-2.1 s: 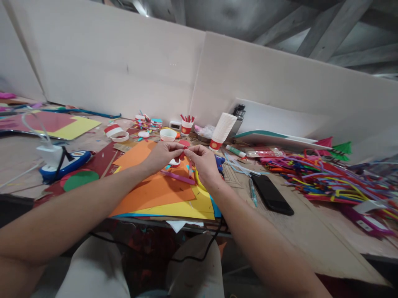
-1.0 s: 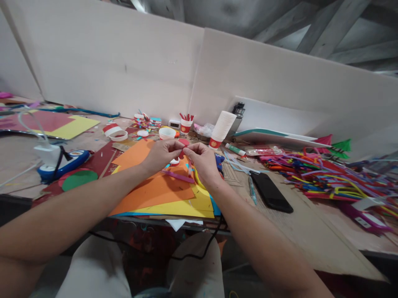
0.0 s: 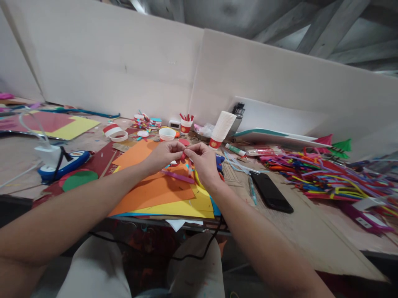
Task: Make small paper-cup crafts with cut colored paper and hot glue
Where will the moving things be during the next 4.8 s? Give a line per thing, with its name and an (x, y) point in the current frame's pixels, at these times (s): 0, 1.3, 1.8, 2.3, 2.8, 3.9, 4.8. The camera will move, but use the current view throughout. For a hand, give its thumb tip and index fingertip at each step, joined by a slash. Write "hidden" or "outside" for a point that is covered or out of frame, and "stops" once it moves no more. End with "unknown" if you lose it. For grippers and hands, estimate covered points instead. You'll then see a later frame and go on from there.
yellow-handled scissors: (196, 174) (196, 174) (196, 174) hidden hidden (199, 170) (201, 151)
small red paper piece: (183, 151) (181, 142) (180, 140) (181, 142) (184, 148) (175, 140) (175, 140)
left hand: (188, 156)/(187, 155) (183, 143)/(179, 145) (179, 139)/(179, 139) (182, 141)/(179, 143) (187, 146)/(184, 149) (178, 140)/(176, 143) (176, 141)/(175, 141)
right hand: (185, 149)/(188, 151) (185, 149)/(188, 152) (182, 151)/(187, 148) (182, 150)/(185, 147) (183, 150)/(185, 156) (200, 161)/(202, 161) (197, 164)/(193, 148)

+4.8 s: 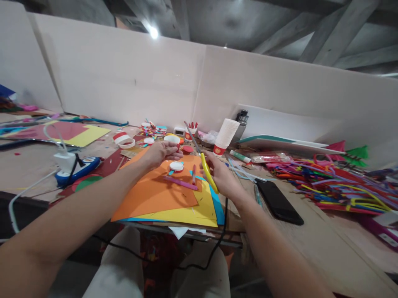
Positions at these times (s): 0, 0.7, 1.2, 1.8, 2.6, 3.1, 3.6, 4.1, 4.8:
yellow-handled scissors: (203, 159) (204, 167) (204, 168) (202, 169) (201, 170) (211, 159) (206, 155) (203, 156) (223, 156)
small red paper piece: (178, 147) (176, 146) (177, 146) (178, 148) (178, 149) (179, 151) (192, 160) (192, 161) (202, 154)
left hand: (180, 149)/(179, 148) (177, 146)/(178, 147) (177, 147)/(178, 148) (179, 151)/(179, 152) (180, 151)/(178, 152) (184, 152)/(180, 154) (192, 164)/(190, 157) (189, 167)/(191, 161) (204, 156)/(201, 156)
right hand: (199, 171)/(196, 155) (195, 174)/(200, 177) (195, 175)/(200, 178) (193, 175)/(201, 181) (193, 176)/(201, 182) (200, 165)/(201, 160) (195, 160)/(201, 147) (194, 163)/(197, 151) (208, 154)/(216, 150)

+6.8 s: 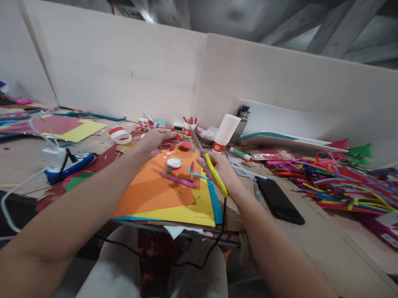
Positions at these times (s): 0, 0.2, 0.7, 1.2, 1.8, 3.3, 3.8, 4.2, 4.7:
yellow-handled scissors: (206, 158) (201, 162) stops
right hand: (197, 161)/(201, 164) (192, 166)/(200, 173) stops

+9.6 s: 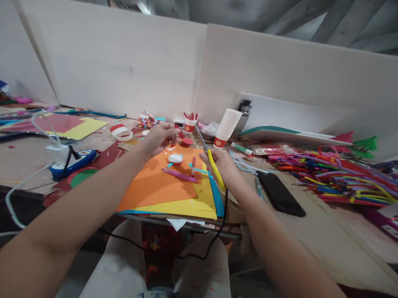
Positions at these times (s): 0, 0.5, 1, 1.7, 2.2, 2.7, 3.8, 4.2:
yellow-handled scissors: (209, 155) (211, 148) (217, 146) (204, 158) (204, 158) (204, 158) (202, 163) (202, 163)
small red paper piece: (178, 131) (194, 157) (200, 154) (185, 141) (184, 141) (184, 141) (193, 148) (192, 148)
left hand: (182, 131)/(176, 134) (196, 164)/(190, 162) (201, 156)/(198, 159) (185, 143)/(184, 144) (185, 143)/(185, 144) (186, 143)/(185, 144) (195, 151)/(189, 154) (195, 149)/(189, 154)
right hand: (199, 154)/(205, 161) (194, 155)/(199, 144) (200, 147)/(206, 143) (195, 159)/(203, 165) (194, 161)/(203, 168) (193, 161)/(203, 169) (203, 166)/(205, 159) (204, 163)/(204, 162)

